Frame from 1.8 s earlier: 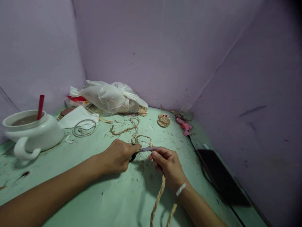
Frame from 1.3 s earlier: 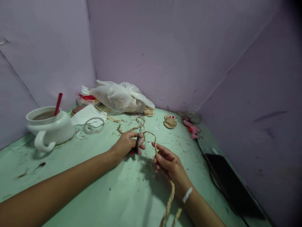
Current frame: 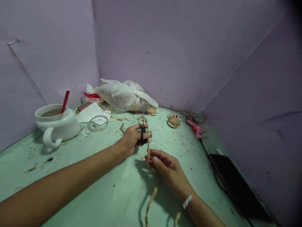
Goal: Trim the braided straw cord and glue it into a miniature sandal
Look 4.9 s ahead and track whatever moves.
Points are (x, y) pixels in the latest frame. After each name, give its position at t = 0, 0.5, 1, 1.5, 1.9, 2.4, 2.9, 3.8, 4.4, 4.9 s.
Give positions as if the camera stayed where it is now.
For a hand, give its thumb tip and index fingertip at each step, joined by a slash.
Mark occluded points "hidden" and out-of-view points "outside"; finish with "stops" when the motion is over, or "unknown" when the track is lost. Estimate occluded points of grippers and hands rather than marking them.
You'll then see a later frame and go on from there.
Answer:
black-handled scissors: (143, 129) (148, 132) (150, 146) (146, 138) (148, 143) (149, 146) (148, 142) (144, 137) (138, 127) (130, 151)
braided straw cord: (149, 154) (161, 153) (165, 153) (166, 152) (168, 149) (169, 147) (172, 148) (169, 146) (159, 150) (175, 146)
left hand: (150, 135)/(146, 127) (153, 143)/(151, 135) (142, 154)/(152, 144) (143, 147)/(149, 141) (143, 151)/(150, 142) (141, 151)/(149, 141) (141, 150)/(149, 141) (142, 145)/(147, 138) (146, 132)/(143, 125) (123, 149)/(124, 154)
right hand: (152, 157)/(148, 152) (159, 151)/(157, 147) (163, 148)/(162, 148) (163, 151)/(163, 145) (169, 147)/(166, 142) (166, 146)/(166, 141) (171, 147)/(168, 141) (168, 146)/(166, 143) (159, 154)/(158, 152) (174, 147)/(176, 143)

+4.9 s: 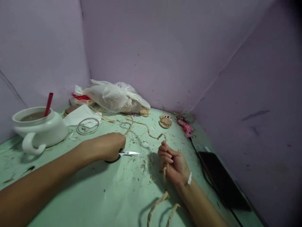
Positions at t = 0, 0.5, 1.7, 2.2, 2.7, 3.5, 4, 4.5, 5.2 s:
braided straw cord: (165, 146) (154, 149) (154, 144) (154, 145) (153, 148) (151, 149) (153, 148) (151, 153) (155, 153)
right hand: (164, 147)/(166, 143) (155, 153)/(154, 148) (154, 144)/(150, 148) (153, 145)/(151, 151) (152, 152)/(147, 148) (150, 154)/(147, 152) (154, 155)/(151, 155) (150, 160)/(146, 156) (157, 155)/(152, 147)

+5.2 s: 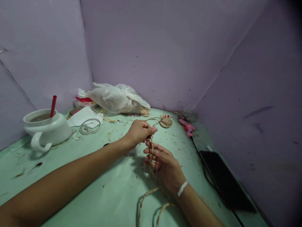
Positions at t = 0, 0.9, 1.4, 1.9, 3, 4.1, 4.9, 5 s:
black-handled scissors: (126, 154) (120, 148) (121, 142) (146, 147) (142, 151) (139, 142) (141, 151) (139, 147)
left hand: (158, 129)/(153, 135) (104, 156)/(114, 154) (110, 145)/(119, 142) (140, 155)/(145, 148) (133, 159)/(143, 146) (134, 150)/(140, 145) (136, 158)/(139, 160) (137, 153)/(141, 154)

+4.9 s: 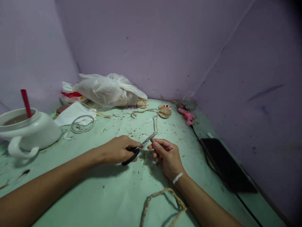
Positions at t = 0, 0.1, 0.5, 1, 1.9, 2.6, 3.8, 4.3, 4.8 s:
black-handled scissors: (140, 146) (138, 142) (142, 139) (142, 140) (137, 131) hidden (143, 138) stops
braided straw cord: (154, 141) (153, 140) (153, 139) (153, 141) (155, 139) (159, 136) (156, 139) (153, 141) (153, 141)
left hand: (135, 155)/(139, 156) (136, 149)/(141, 149) (132, 150)/(140, 135) (131, 149)/(141, 135) (128, 141)/(138, 136) unknown
right hand: (152, 142)/(151, 141) (153, 141)/(151, 141) (153, 140)/(152, 141) (154, 142)/(151, 141) (155, 139)/(154, 140) (158, 137)/(152, 136) (156, 140)/(153, 140) (154, 142)/(150, 141) (152, 143)/(148, 143)

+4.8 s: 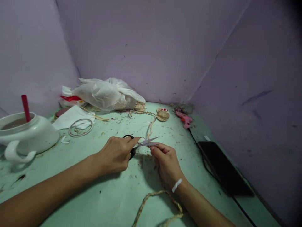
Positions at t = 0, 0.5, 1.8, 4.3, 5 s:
black-handled scissors: (140, 144) (128, 131) (109, 137) (125, 130) (144, 146)
braided straw cord: (150, 145) (150, 143) (144, 152) (154, 143) (155, 143)
left hand: (126, 153)/(140, 141) (121, 140)/(126, 138) (149, 136)/(149, 137) (126, 130)/(128, 130) (133, 159)/(142, 142)
right hand: (150, 147)/(146, 147) (150, 144)/(146, 143) (147, 160)/(138, 153) (152, 143)/(151, 142) (155, 145)/(153, 146)

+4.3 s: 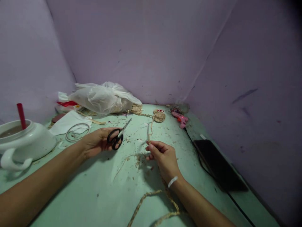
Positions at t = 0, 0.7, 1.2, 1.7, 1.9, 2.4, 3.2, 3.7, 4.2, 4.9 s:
black-handled scissors: (120, 132) (139, 148) (138, 147) (138, 144) (139, 146) (137, 148) (105, 139) stops
braided straw cord: (150, 144) (151, 144) (150, 145) (150, 143) (148, 145) (147, 148) (143, 149) (140, 154) (144, 154) (146, 153)
left hand: (122, 133)/(125, 133) (130, 160)/(139, 144) (126, 157)/(138, 143) (126, 154)/(137, 139) (127, 157)/(139, 141) (125, 158)/(138, 143) (124, 144)/(123, 147) (139, 161)/(139, 168) (144, 172)/(139, 177) (147, 140)/(143, 141)
right hand: (148, 144)/(147, 143) (151, 146)/(149, 147) (149, 148)/(148, 150) (148, 145)/(148, 143) (146, 148)/(146, 144) (146, 150)/(144, 150) (140, 152)/(142, 139) (140, 156)/(138, 145) (140, 153)/(142, 150) (142, 153)/(139, 148)

